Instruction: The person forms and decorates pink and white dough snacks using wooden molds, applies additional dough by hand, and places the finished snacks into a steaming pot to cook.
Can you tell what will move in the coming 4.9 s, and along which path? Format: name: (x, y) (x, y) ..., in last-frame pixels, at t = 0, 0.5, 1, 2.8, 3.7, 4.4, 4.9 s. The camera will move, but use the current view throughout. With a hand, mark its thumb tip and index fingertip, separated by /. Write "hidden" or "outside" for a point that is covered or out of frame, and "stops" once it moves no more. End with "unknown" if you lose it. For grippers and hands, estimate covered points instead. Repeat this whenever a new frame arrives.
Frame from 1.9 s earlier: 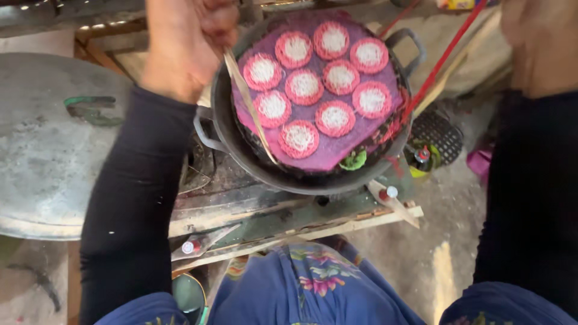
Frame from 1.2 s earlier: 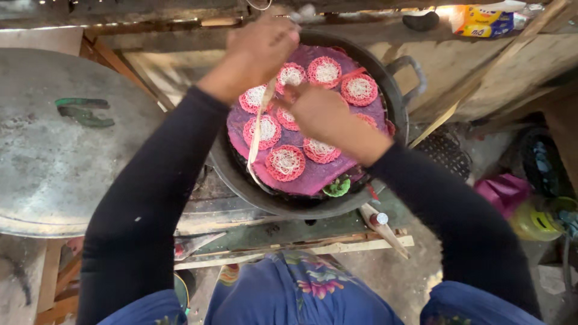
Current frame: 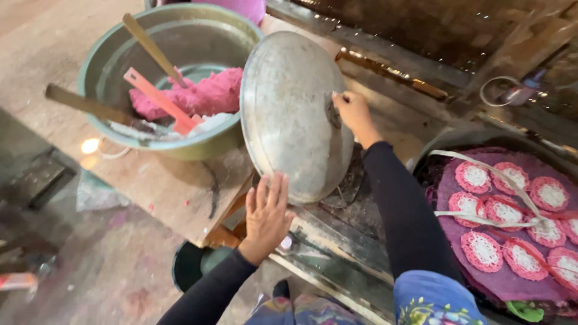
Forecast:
large metal pot lid: (298, 116) (346, 86) (558, 218) (521, 245) (540, 238) stops
left hand: (293, 215)/(284, 178) (318, 192)/(278, 118) (442, 248)/(443, 182) (438, 250)/(426, 198) (439, 251)/(428, 201) (425, 300)/(424, 267) outside

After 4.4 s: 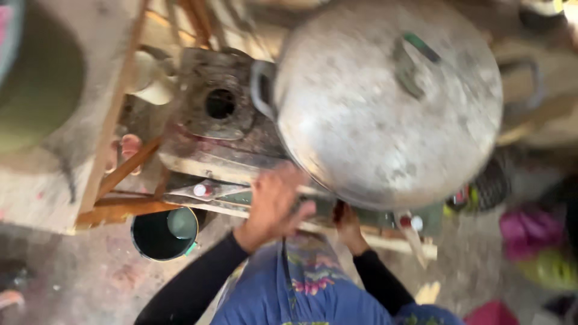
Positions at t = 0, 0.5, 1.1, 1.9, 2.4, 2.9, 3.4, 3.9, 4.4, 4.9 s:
left hand: (310, 207)/(303, 176) (192, 281)/(184, 276) (126, 311)/(123, 313) outside outside outside outside outside outside outside
right hand: (344, 191)/(334, 193) (261, 216)/(264, 223) (147, 269)/(148, 266) outside outside outside outside outside outside outside

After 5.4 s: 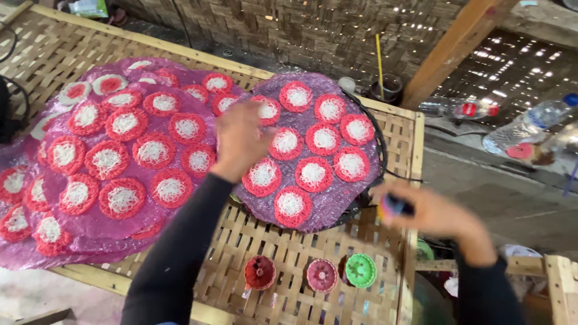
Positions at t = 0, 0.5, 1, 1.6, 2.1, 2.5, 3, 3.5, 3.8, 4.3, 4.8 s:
purple plastic sheet with snacks: (305, 152) (303, 150) (314, 134) (109, 96) (117, 126) stops
black woven round rack: (314, 158) (314, 158) (314, 158) (314, 158) (313, 146) (320, 130) outside hidden hidden hidden hidden
blue plastic mold cup: (397, 206) (377, 237) stops
bright pink plastic mold cup: (389, 208) (382, 222) (375, 235) hidden hidden hidden hidden hidden hidden hidden hidden
yellow plastic mold cup: (383, 211) (365, 241) (365, 241) (365, 241) (365, 241) (365, 241) hidden hidden hidden hidden hidden
stained green plastic mold cup: hidden hidden hidden hidden hidden (240, 183) (234, 182) (239, 180) (242, 180) (247, 179) (240, 199)
translucent red plastic mold cup: hidden hidden hidden hidden hidden hidden (340, 124) (340, 124) (338, 118) (256, 89) (340, 170)
yellow plastic mold cup: hidden hidden hidden hidden hidden hidden (259, 97) (259, 97) (259, 97) (252, 95) (332, 175)
left hand: (275, 134)/(261, 105) (235, 142)/(223, 129) (241, 103)/(239, 101) outside (249, 160)/(230, 141) (245, 132)/(235, 114) (258, 181)/(255, 149) (250, 192)/(240, 160) (273, 179)/(261, 141) (262, 196)/(238, 159) (259, 215)/(241, 180)
right hand: (389, 221)/(378, 191) (377, 158)/(385, 150) (385, 100)/(387, 104) (199, 37)/(201, 31) (384, 133)/(400, 122) (416, 148)/(410, 138) outside unknown

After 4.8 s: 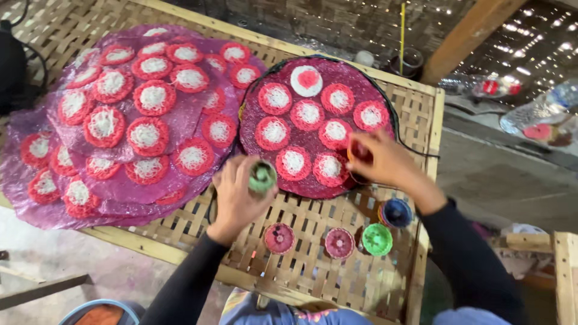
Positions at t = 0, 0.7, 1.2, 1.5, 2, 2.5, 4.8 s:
magenta plastic sheet with snacks: (316, 128) (316, 128) (318, 126) (318, 127) (316, 145) (149, 149) (151, 158)
stained green plastic mold cup: (262, 176) (304, 230) stops
translucent red plastic mold cup: (360, 150) (353, 215) stops
yellow plastic mold cup: (353, 155) (344, 221) stops
dark brown plastic mold cup: (359, 173) (345, 223) (345, 223) (345, 223) (345, 223) (345, 223) hidden
left hand: (279, 192)/(263, 157) (266, 170)/(247, 150) (260, 148)/(249, 146) (258, 141)/(250, 147) (241, 135)/(236, 147) (14, 192)/(27, 209) (313, 235)/(308, 205)
right hand: (352, 166)/(351, 135) (366, 192)/(364, 173) (382, 132)/(390, 126) (382, 131)/(393, 126) (378, 104)/(378, 104) (253, 81)/(248, 78) unknown

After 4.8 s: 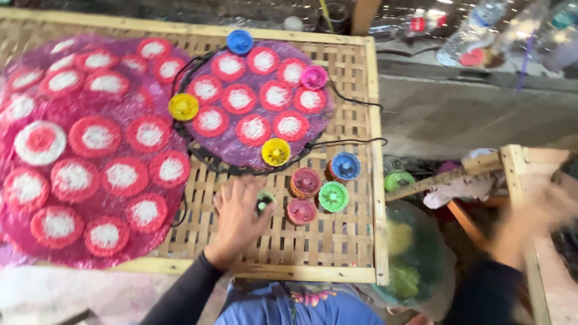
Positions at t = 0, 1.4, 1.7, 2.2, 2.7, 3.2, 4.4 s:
purple plastic sheet with snacks: (257, 104) (257, 104) (257, 104) (257, 104) (257, 104) (256, 104) (147, 86)
blue plastic mold cup: (239, 42) (239, 42) (245, 29) (226, 193) (220, 190) (215, 188) (215, 188)
bright pink plastic mold cup: (313, 78) (250, 34) (251, 20) (231, 192) (218, 188) (208, 184) (208, 184)
yellow plastic mold cup: (275, 152) (258, 32) (260, 17) (245, 191) (222, 186) (203, 182) (203, 182)
yellow plastic mold cup: (183, 107) (189, 98) (211, 134) (232, 207) (223, 195) (230, 199) (230, 199)
left hand: (274, 207)/(261, 180) (201, 113)/(177, 88) (227, 147)/(197, 116) (251, 208)/(215, 168) (188, 126)/(181, 115) (192, 121)/(186, 116) outside

